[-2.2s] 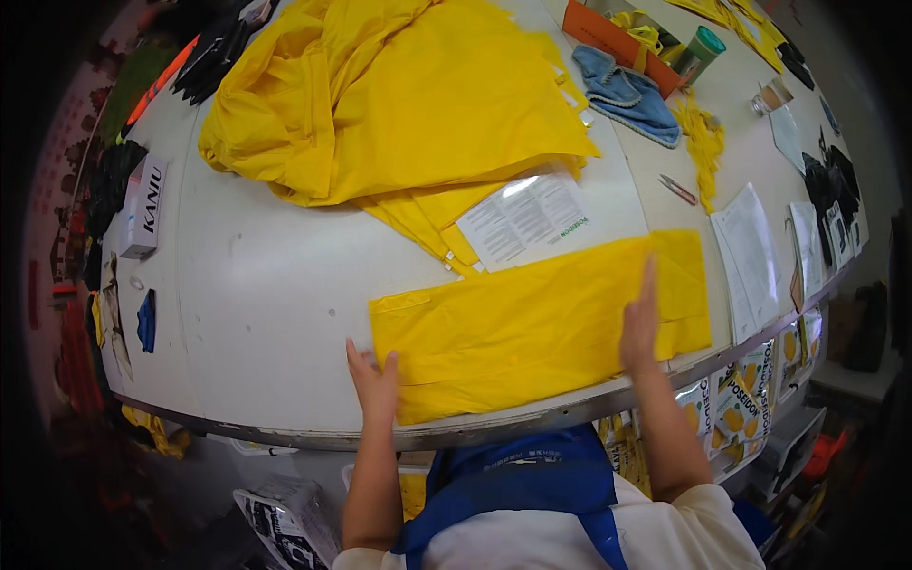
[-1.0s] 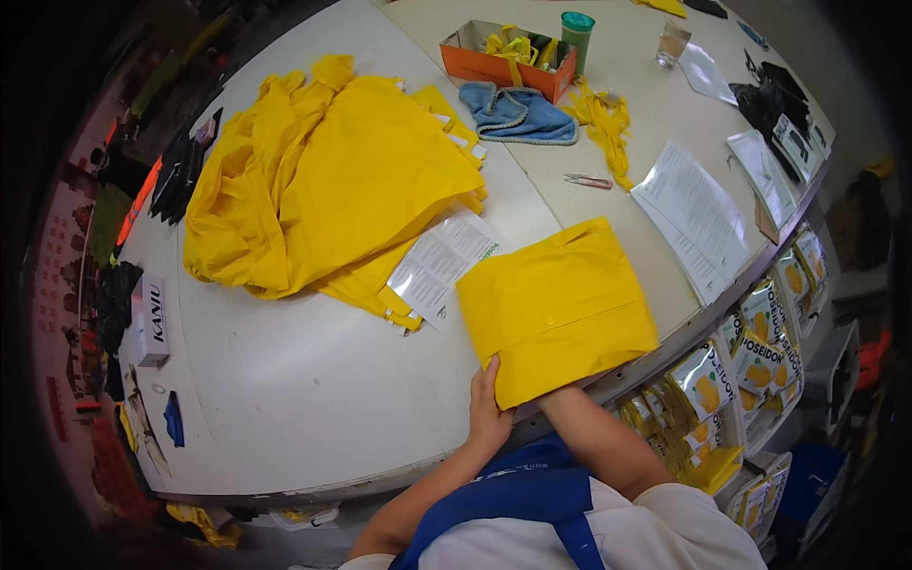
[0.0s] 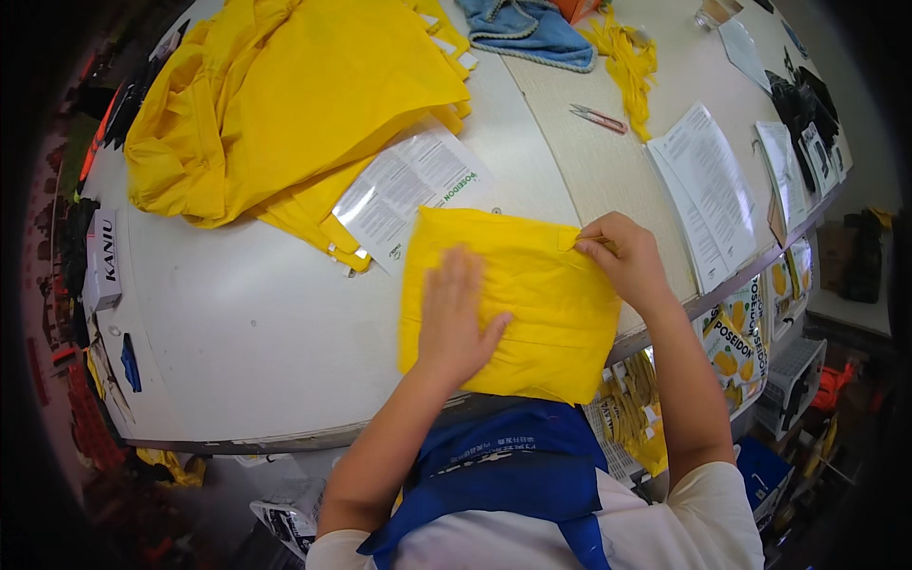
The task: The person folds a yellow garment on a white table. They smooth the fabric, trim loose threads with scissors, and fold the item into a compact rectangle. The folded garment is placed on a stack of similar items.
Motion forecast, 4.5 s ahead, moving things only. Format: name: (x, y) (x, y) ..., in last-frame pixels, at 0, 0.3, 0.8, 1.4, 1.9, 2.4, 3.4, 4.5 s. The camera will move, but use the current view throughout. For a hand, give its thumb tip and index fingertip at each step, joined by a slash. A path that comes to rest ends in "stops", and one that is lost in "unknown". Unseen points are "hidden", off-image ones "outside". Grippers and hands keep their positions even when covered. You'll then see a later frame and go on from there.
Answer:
red-handled thread snips: (600, 120) (600, 120) (598, 117) (607, 222) (586, 255) (579, 259) (617, 195) (618, 179)
left hand: (502, 316)/(484, 266) (553, 270)/(553, 247) (584, 258)/(578, 245) (558, 247)/(556, 243) (564, 254)/(555, 242) (562, 255)/(554, 243) (540, 402)/(536, 352) (508, 392)/(503, 390)
right hand: (583, 248)/(587, 235) (582, 236)/(585, 238) (608, 147)/(607, 132) (619, 234)/(607, 202) (606, 269)/(588, 243) (596, 273)/(572, 250) (609, 287)/(610, 275) (621, 171)/(614, 141)

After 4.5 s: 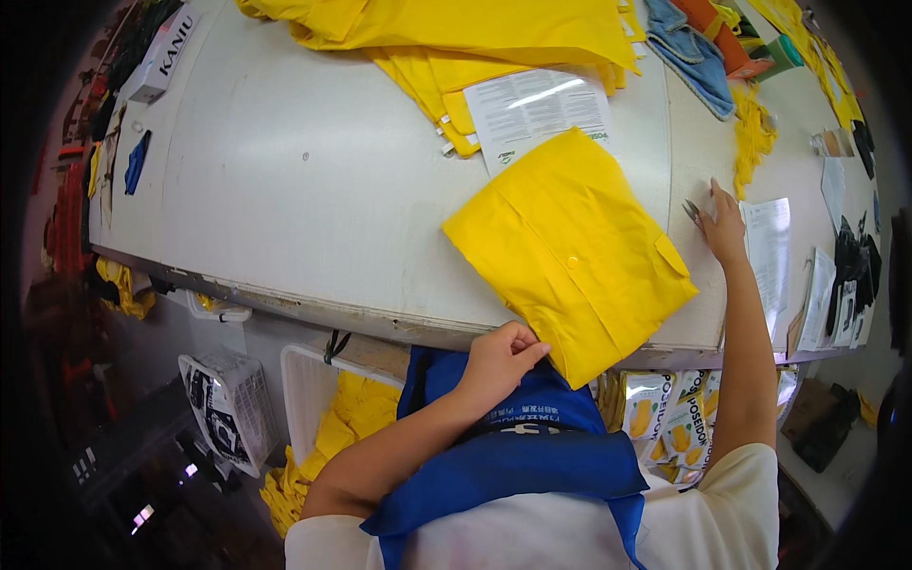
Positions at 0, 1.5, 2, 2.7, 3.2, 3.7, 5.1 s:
red-handled thread snips: (697, 217) (600, 320) (597, 362) (582, 367) (575, 364) (650, 314) hidden
left hand: (538, 343)/(532, 339) (559, 378)/(552, 364) (548, 363)/(538, 363) (542, 367)/(530, 356) (542, 366)/(529, 356) (540, 368)/(533, 357) (526, 323)/(510, 304)
right hand: (706, 210)/(714, 184) (604, 338)/(606, 312) (593, 375)/(603, 351) (576, 379)/(587, 357) (569, 378)/(583, 356) (648, 325)/(657, 310) (613, 254)/(616, 228)

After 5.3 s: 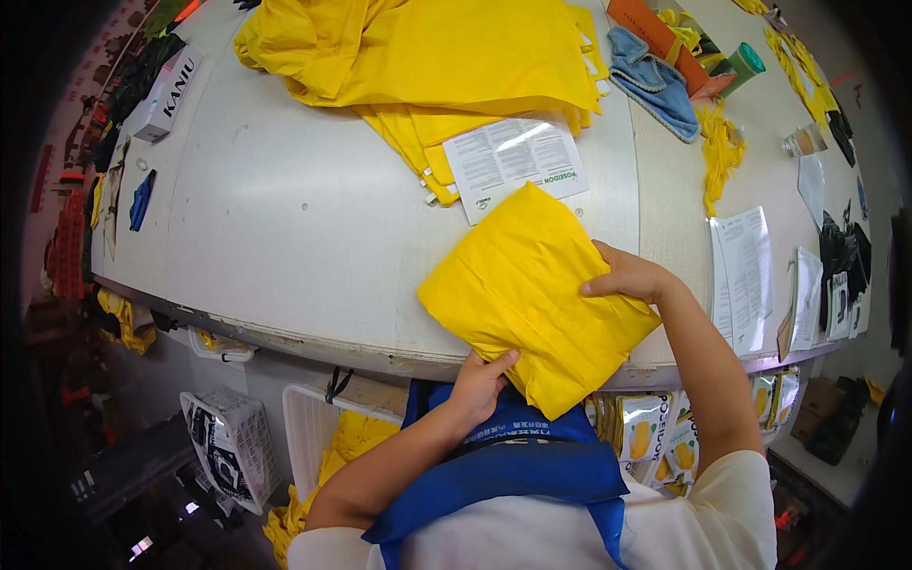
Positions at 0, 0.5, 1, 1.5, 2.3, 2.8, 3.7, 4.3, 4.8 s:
folded yellow garment: (536, 296) (515, 299) (589, 266) (620, 298) (519, 225) (493, 253) (487, 248) (463, 259) (419, 354)
yellow fabric pouch: (437, 133) (437, 133) (437, 133) (450, 132) (367, 256) (353, 269) (337, 254) (336, 244) (312, 254)
printed Poseidon leaflet: (514, 162) (514, 162) (514, 162) (533, 157) (416, 343) (419, 332) (388, 319) (420, 305) hidden
left hand: (515, 351)/(512, 332) (527, 336)/(529, 330) (494, 268)/(484, 250) (470, 148)/(439, 150) (369, 338)/(337, 327) (434, 350)/(417, 317) (358, 321)/(315, 304) (379, 300)/(375, 300) (361, 300)/(368, 272)
right hand: (580, 291)/(571, 259) (534, 364)/(543, 289) (600, 304)/(608, 251) (619, 338)/(617, 297) (530, 264)/(554, 219) (510, 294)/(529, 235) (499, 290)/(519, 233) (486, 302)/(483, 252) (463, 363)/(431, 318)

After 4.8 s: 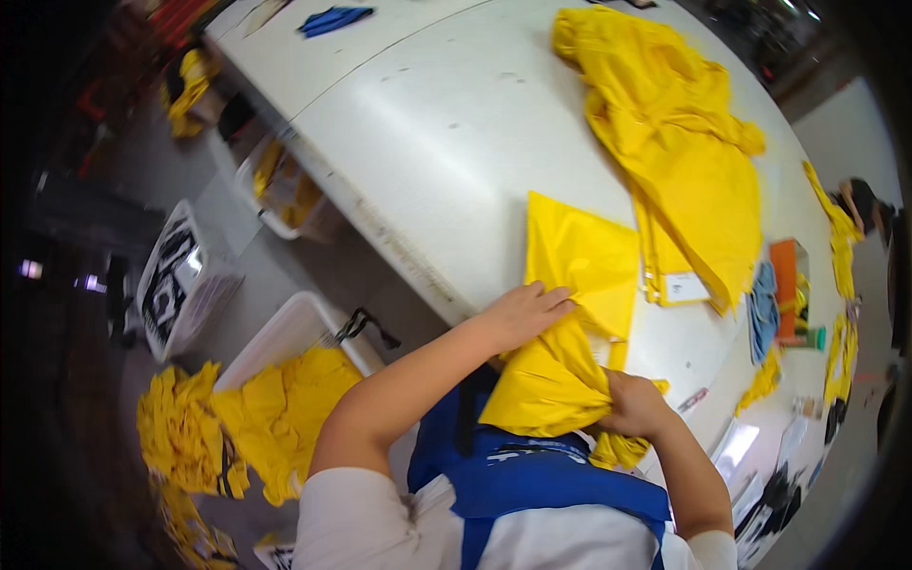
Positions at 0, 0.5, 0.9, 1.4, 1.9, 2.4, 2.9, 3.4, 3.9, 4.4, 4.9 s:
folded yellow garment: (563, 390) (597, 416) (614, 392) (613, 368) (601, 383) (579, 377) (563, 378) (569, 378) (503, 314) (546, 353) (561, 349)
yellow fabric pouch: (581, 268) (607, 285) (647, 282) (635, 299) (612, 296) (593, 293) (575, 284) (575, 287) (578, 328) (587, 377) (591, 369)
left hand: (546, 318)/(571, 304) (593, 385)/(624, 368) (570, 341)/(585, 304) (563, 393)/(582, 369) (594, 382)/(595, 349) (559, 380)/(559, 354) (548, 385)/(544, 352) (541, 386)/(528, 347) (502, 261)/(506, 258) (537, 325)/(537, 325) (549, 327)/(548, 320)
right hand: (598, 418)/(594, 373) (603, 374)/(627, 343) (630, 352)/(640, 316) (629, 317)/(648, 294) (612, 324)/(621, 296) (570, 302)/(578, 271) (535, 296)/(548, 262) (592, 334)/(598, 311) (511, 407)/(510, 375) (575, 325)/(581, 298) (591, 330)/(589, 304)

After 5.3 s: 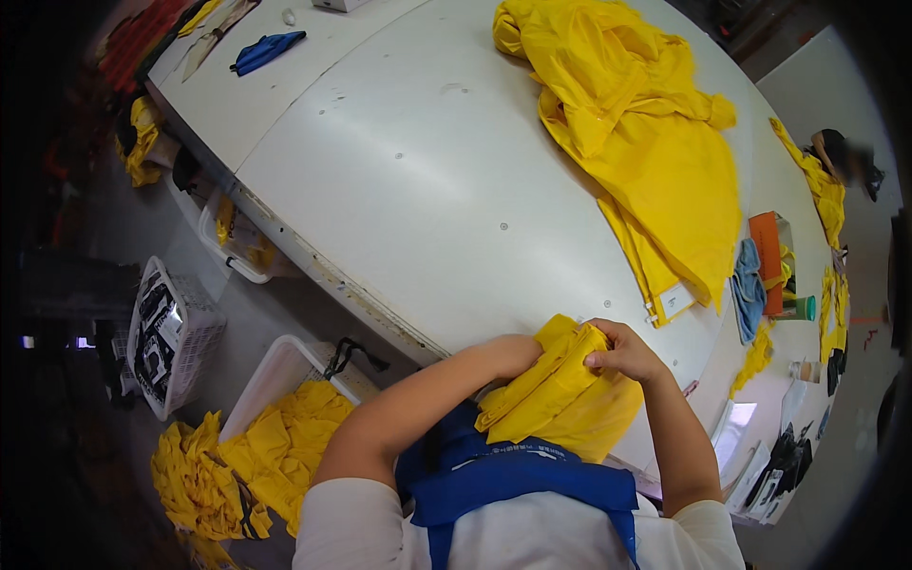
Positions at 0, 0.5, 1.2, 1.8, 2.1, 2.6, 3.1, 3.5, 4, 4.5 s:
folded yellow garment: (549, 382) (551, 383) (548, 388) (540, 386) (565, 338) (564, 325) (565, 324) (562, 331) (573, 318) hidden
yellow fabric pouch: (581, 403) (584, 401) (580, 394) (578, 389) (603, 357) (597, 352) (593, 349) (593, 356) stops
left hand: (537, 369)/(538, 368) (537, 352)/(535, 347) (545, 327)/(541, 329) (503, 370)/(502, 370) (532, 356)/(532, 348) (522, 365)/(513, 351) (527, 362)/(518, 335) (528, 371)/(519, 340) (525, 349)/(521, 331) (542, 335)/(539, 330)
right hand: (585, 365)/(575, 337) (583, 346)/(578, 337) (561, 330)/(583, 316) (563, 357)/(582, 324) (549, 393)/(552, 366) (539, 392)/(529, 367) (540, 388)/(537, 358) (542, 385)/(539, 371) (533, 371)/(546, 331) (537, 378)/(552, 336)

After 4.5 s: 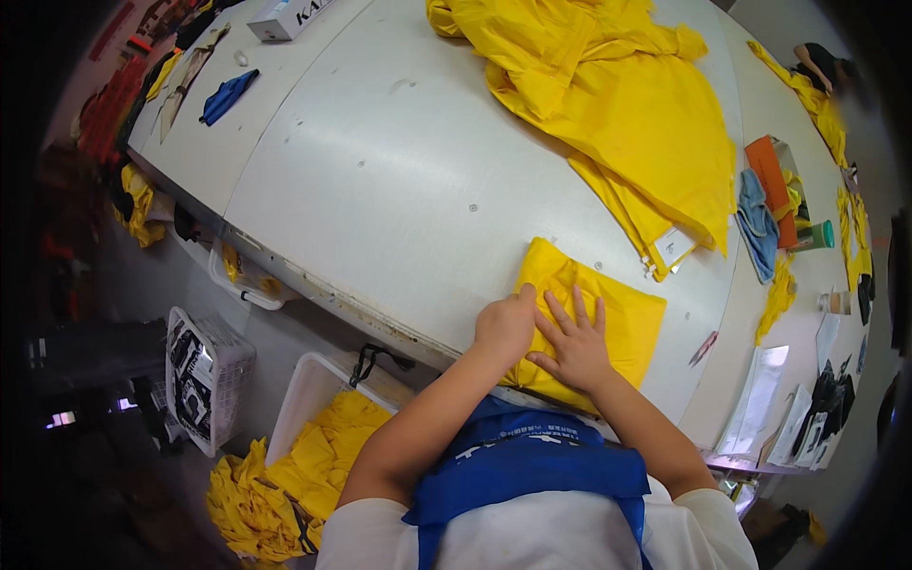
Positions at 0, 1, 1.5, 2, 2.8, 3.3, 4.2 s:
yellow fabric pouch: (590, 325) (620, 344) (609, 344) (607, 343) (615, 342) (619, 329) (697, 426)
left hand: (530, 310)/(526, 305) (595, 329)/(586, 324) (567, 332)/(562, 322) (566, 355)/(559, 349) (566, 341)/(559, 334) (556, 376)/(550, 374) (663, 467)/(680, 412)
right hand: (533, 354)/(540, 309) (609, 336)/(605, 300) (570, 386)/(576, 374) (560, 370)/(568, 357) (561, 385)/(564, 380) (571, 361)/(579, 358) (672, 449)/(712, 431)

